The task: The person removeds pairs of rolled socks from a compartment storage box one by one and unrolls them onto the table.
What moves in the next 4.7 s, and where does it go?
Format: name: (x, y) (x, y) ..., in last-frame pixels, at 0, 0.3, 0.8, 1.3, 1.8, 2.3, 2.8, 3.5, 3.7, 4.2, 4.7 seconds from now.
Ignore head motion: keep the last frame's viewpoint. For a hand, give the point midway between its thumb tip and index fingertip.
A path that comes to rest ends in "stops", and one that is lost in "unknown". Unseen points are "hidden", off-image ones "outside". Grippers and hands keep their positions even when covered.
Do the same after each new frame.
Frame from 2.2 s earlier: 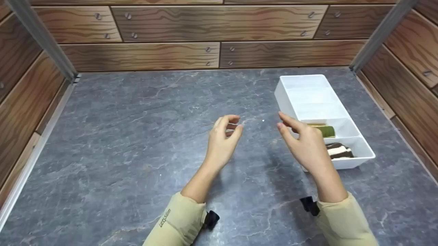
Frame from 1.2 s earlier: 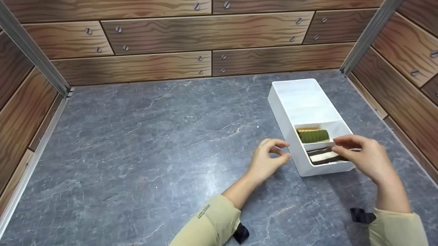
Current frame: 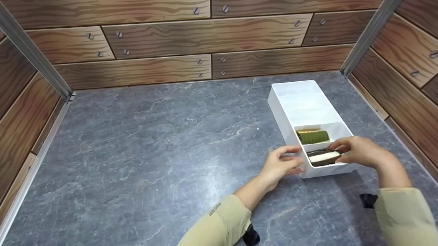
brown striped sock: (324, 157) (324, 158) (324, 158) (325, 157) (327, 152) (324, 143) (295, 140) (243, 148) (235, 156) (232, 168) (231, 170)
left hand: (305, 158) (305, 159) (305, 159) (305, 159) (304, 159) (294, 145) (284, 140) (240, 148) (233, 154) (231, 166) (225, 164)
right hand: (334, 159) (331, 162) (331, 160) (331, 158) (338, 151) (337, 141) (310, 136) (260, 144) (251, 150) (248, 160) (247, 161)

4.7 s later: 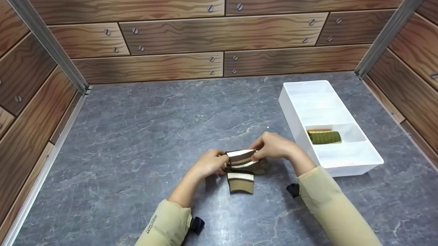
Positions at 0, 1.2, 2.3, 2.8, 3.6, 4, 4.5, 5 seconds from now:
brown striped sock: (242, 165) (241, 164) (240, 163) (238, 157) (237, 155) (236, 152) stops
left hand: (234, 161) (245, 152) (243, 152) (235, 140) unknown
right hand: (256, 159) (250, 159) (252, 153) (248, 138) (247, 127) (243, 127) (242, 125) (237, 136)

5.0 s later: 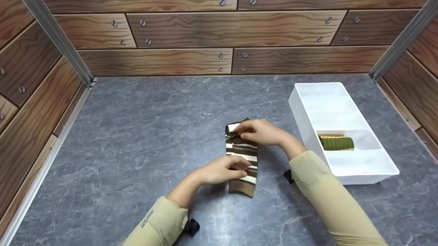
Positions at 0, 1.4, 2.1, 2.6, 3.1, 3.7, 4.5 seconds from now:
brown striped sock: (243, 150) (242, 146) (242, 142) stops
left hand: (253, 172) (252, 170) (250, 169) (250, 169) (250, 169) (260, 180) (227, 162)
right hand: (244, 137) (242, 120) (236, 102) (234, 109) (230, 107) (241, 116) (259, 121)

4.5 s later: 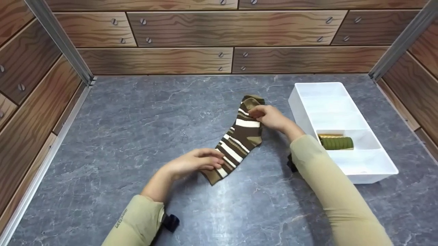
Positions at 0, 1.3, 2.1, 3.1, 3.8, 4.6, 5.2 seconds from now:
brown striped sock: (241, 139) (244, 167) (254, 168) (278, 155) (277, 154) (278, 155) (273, 151)
brown striped sock: hidden (252, 158) (266, 159) (292, 152) stops
left hand: (227, 161) (218, 129) (255, 121) (266, 113) (260, 115) (264, 114) (251, 107)
right hand: (259, 120) (270, 179) (263, 187) (289, 176) (300, 177) (300, 179) (292, 176)

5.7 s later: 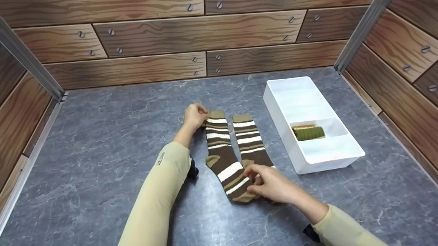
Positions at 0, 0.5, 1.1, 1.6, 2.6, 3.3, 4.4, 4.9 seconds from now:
brown striped sock: (255, 154) (254, 152) (252, 146) (249, 143) stops
left hand: (215, 118) (232, 130) (235, 133) (234, 132) (239, 126) (297, 141) (304, 151) (304, 151)
right hand: (251, 184) (260, 169) (257, 156) (257, 156) (261, 154) (316, 132) (316, 138) (319, 135)

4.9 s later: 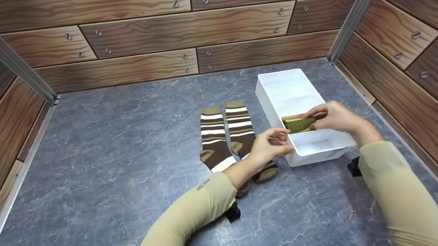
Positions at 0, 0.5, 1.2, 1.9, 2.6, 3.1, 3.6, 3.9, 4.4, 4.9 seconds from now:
green, yellow and beige sock pair: (299, 124) (303, 118) (256, 113) (173, 152) (168, 160) (168, 155) (168, 150) (171, 145) (170, 144) (168, 147)
left hand: (296, 144) (293, 138) (253, 118) (178, 158) (167, 163) (169, 150) (165, 140) (173, 148) (175, 144) (178, 148)
right hand: (311, 126) (316, 118) (270, 111) (190, 145) (182, 150) (181, 141) (182, 138) (184, 125) (185, 118) (182, 116)

